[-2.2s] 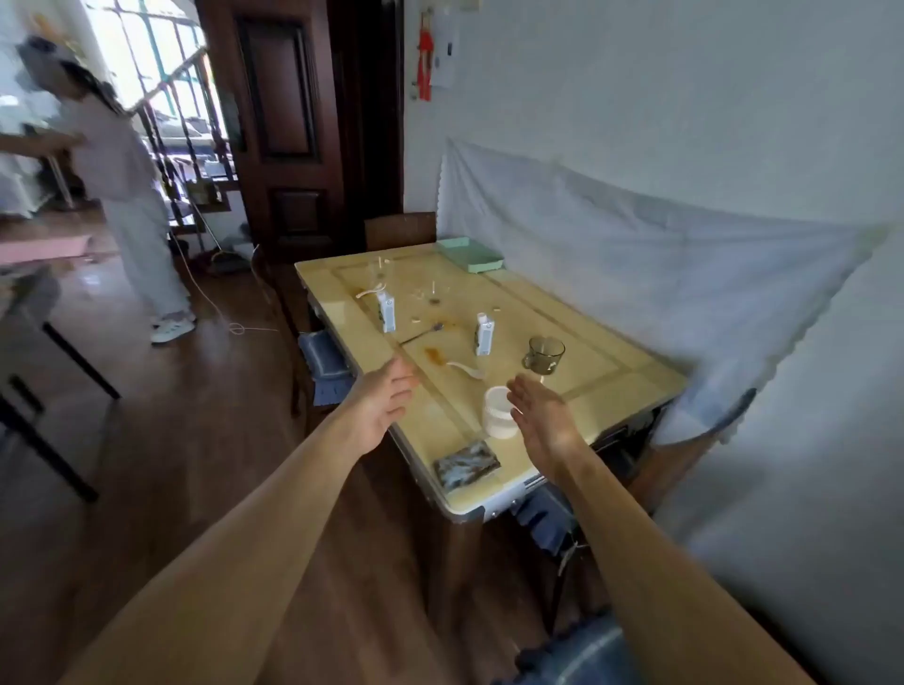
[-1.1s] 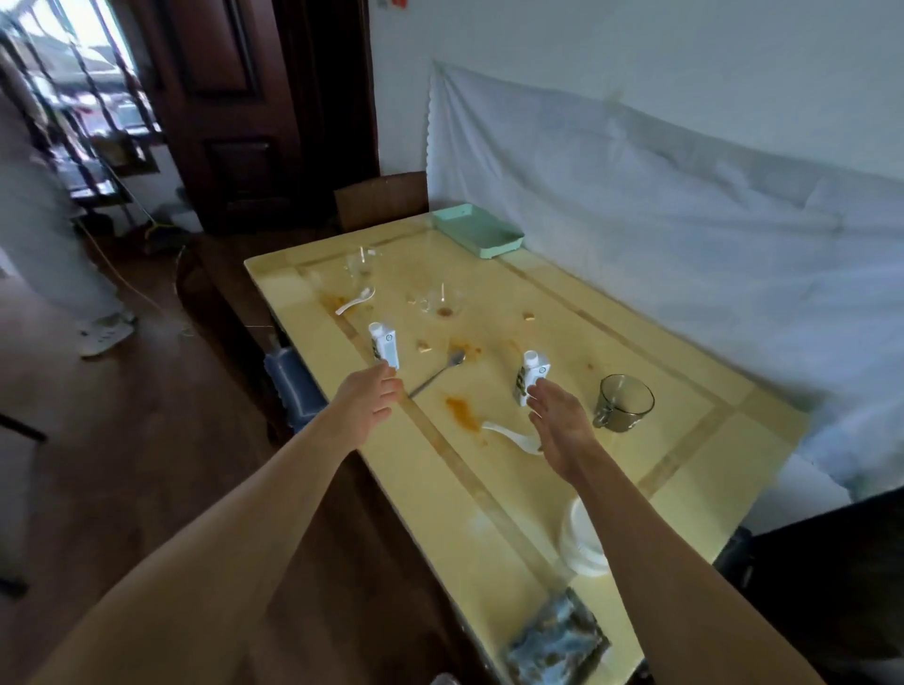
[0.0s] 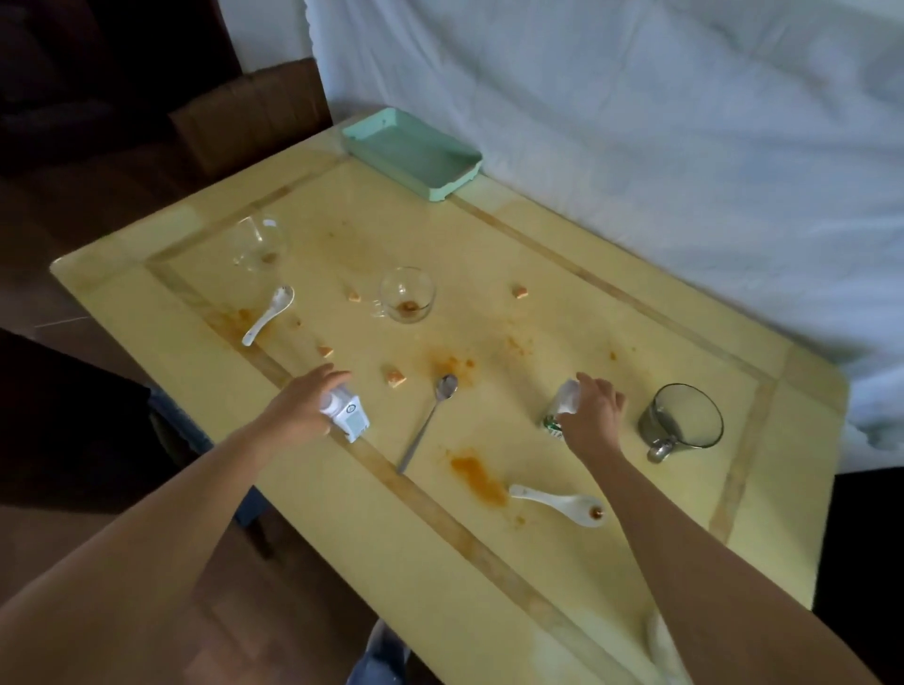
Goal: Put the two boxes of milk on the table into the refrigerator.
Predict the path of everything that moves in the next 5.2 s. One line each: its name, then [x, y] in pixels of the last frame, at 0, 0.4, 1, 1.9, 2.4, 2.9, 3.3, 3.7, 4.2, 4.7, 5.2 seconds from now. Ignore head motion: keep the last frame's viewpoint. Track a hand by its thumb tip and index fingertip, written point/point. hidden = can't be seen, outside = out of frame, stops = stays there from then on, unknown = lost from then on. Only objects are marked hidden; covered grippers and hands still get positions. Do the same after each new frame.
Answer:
white and green milk carton: [346, 414] [363, 396] [499, 456] outside hidden hidden hidden hidden hidden hidden hidden
white and green milk carton: [562, 408] [563, 412] [550, 452] outside hidden hidden hidden hidden hidden hidden hidden
left hand: [319, 428]/[349, 373] [358, 402]/[359, 372] [497, 462]/[503, 413] outside unknown
right hand: [565, 417]/[579, 376] [565, 423]/[580, 394] [559, 469]/[566, 423] outside unknown

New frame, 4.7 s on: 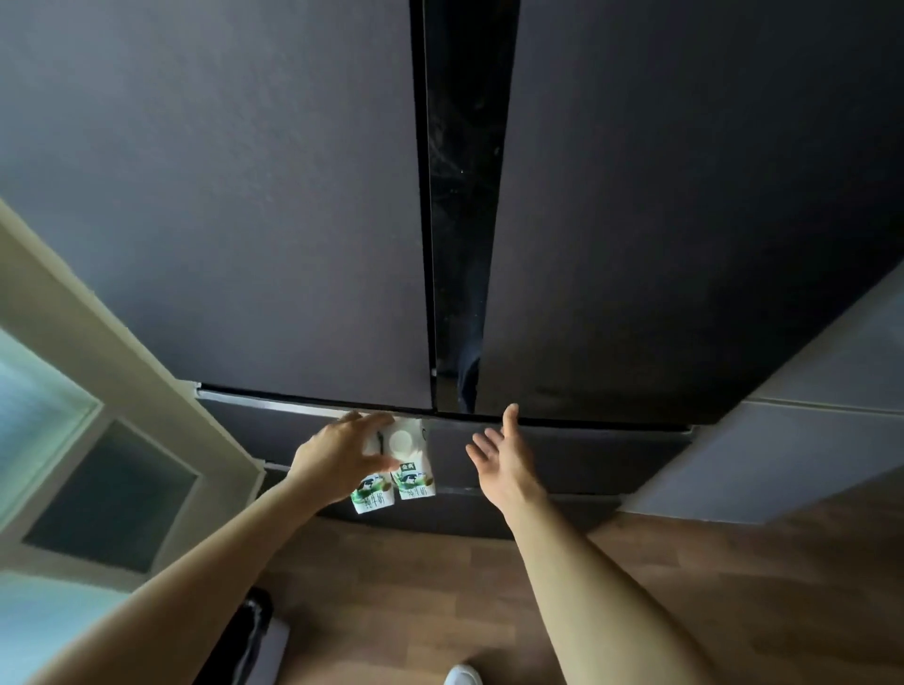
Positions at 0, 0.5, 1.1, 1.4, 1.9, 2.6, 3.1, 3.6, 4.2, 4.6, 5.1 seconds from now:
white and green milk carton: [371, 480] [370, 474] [339, 502] [355, 547] [415, 646] outside outside [560, 408] [611, 27] outside outside
white and green milk carton: [410, 459] [404, 452] [382, 479] [408, 525] [484, 626] outside outside [659, 388] [724, 31] outside outside
dark gray refrigerator door: [664, 212] [628, 228] [683, 226] [763, 239] outside outside outside stops
left hand: [400, 458]/[397, 414] [395, 448]/[388, 408] [360, 480]/[365, 430] [380, 533]/[395, 476] [458, 657]/[476, 584] outside outside/[758, 671] [648, 400]/[676, 291] outside outside outside
right hand: [507, 405]/[492, 418] [507, 384]/[491, 403] [502, 468]/[509, 475] [462, 554]/[559, 531] outside outside outside [678, 403]/[717, 269] outside outside outside

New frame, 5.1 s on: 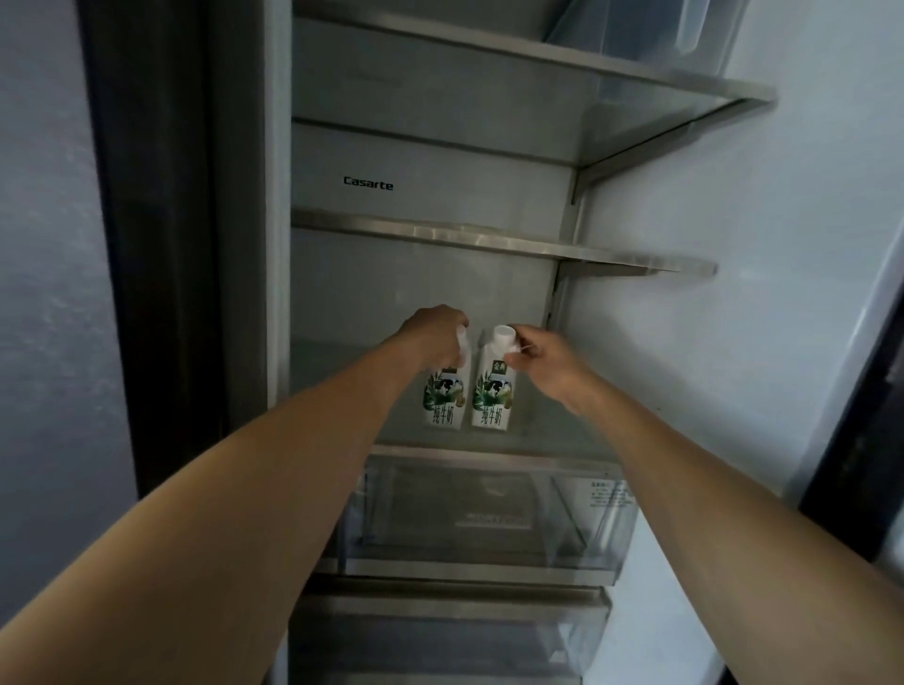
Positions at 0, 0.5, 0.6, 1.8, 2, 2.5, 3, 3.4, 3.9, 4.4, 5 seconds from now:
left hand: [458, 358]/[464, 317] [466, 360]/[467, 295] [489, 392]/[489, 325] unknown
right hand: [503, 361]/[499, 334] [510, 364]/[546, 314] [525, 375]/[565, 325] unknown

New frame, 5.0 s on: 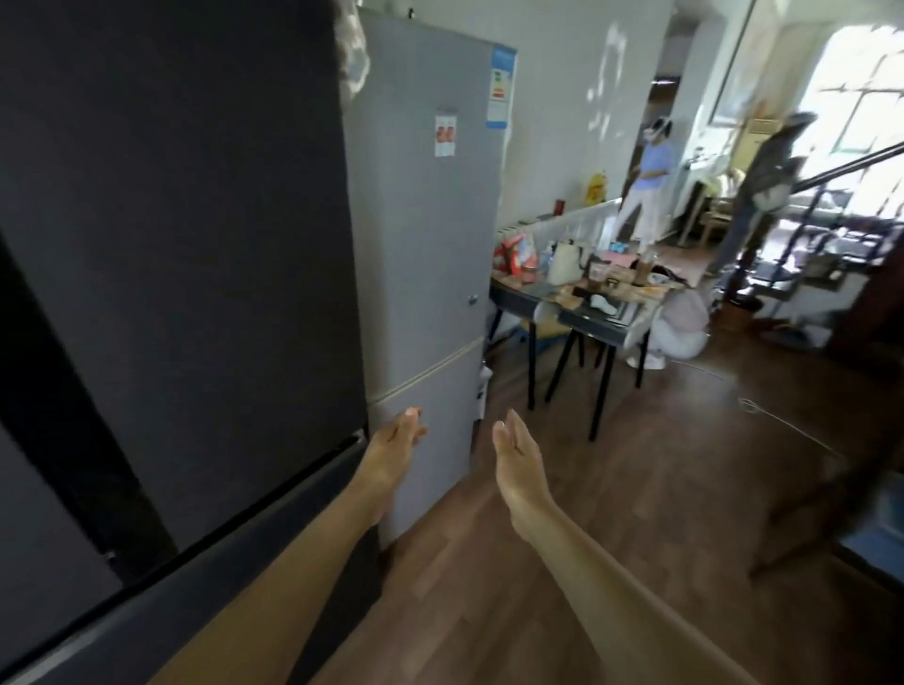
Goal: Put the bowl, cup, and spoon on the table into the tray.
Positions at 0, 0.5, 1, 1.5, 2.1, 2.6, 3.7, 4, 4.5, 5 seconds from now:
left hand: [414, 408]/[423, 409] [701, 430]/[713, 440] outside outside outside outside outside outside outside outside
right hand: [496, 423]/[510, 409] [777, 475]/[780, 468] outside outside outside outside outside outside outside outside

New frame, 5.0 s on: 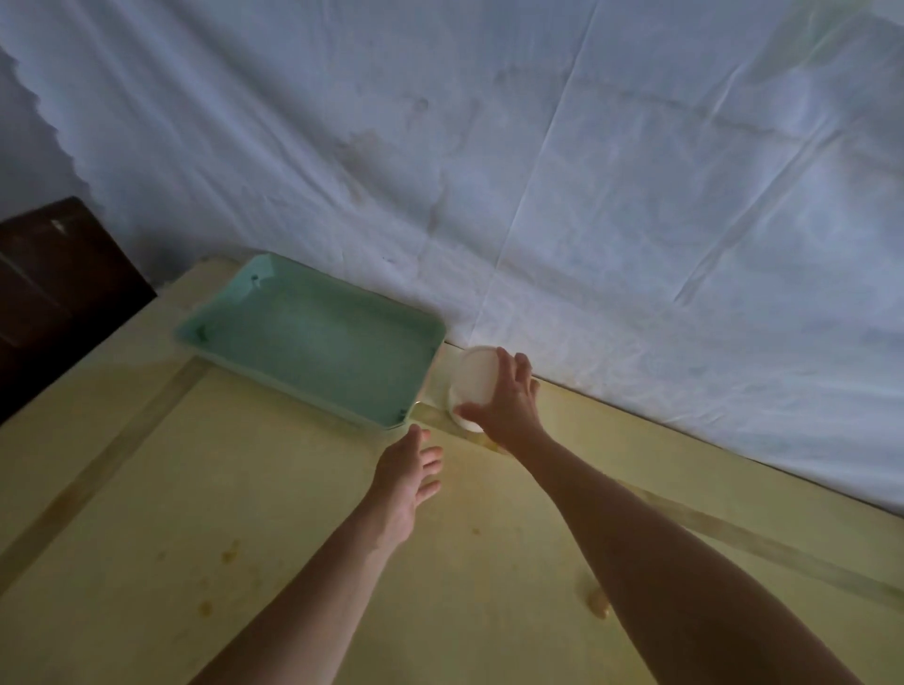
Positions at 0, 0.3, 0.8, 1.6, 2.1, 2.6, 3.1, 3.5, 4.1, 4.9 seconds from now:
left hand: [415, 431]/[428, 433] [416, 433]/[428, 433] [441, 428]/[451, 432] outside outside outside outside outside outside outside
right hand: [456, 408]/[497, 351] [447, 390]/[493, 338] [502, 406]/[547, 350] outside outside outside outside outside outside outside

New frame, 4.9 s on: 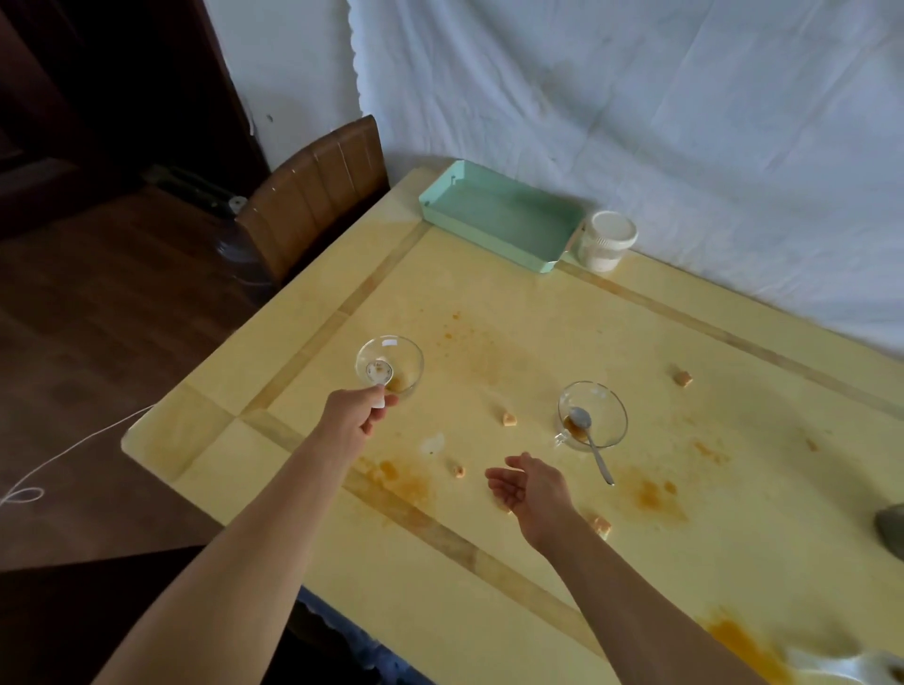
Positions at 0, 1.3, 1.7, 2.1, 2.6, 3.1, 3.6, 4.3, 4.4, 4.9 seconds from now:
metal spoon: [592, 443] [621, 450] [608, 348] [565, 230] [527, 196] [520, 195] [522, 189] hidden hidden hidden
white ceramic spoon: [379, 381] [410, 382] [451, 293] [460, 199] [463, 183] stops
clear glass cup: [388, 366] [409, 364] [450, 276] [462, 185] [464, 174] stops
clear glass cup: [590, 415] [594, 423] [580, 327] [543, 220] [516, 191] stops
left hand: [386, 394]/[386, 397] [403, 403]/[413, 414] [443, 307]/[449, 325] [453, 206]/[458, 215] [457, 190]/[463, 193] [458, 186]/[464, 192] [452, 191]/[458, 199] [687, 355]/[699, 364] [731, 406]/[742, 416] [817, 554]/[834, 568]
right hand: [520, 461]/[505, 464] [585, 462]/[574, 470] [570, 373]/[564, 375] [534, 251]/[528, 251] [504, 211]/[499, 208] [492, 208]/[492, 204] [507, 228]/[506, 228] [762, 408]/[752, 402] [823, 463]/[816, 456] outside

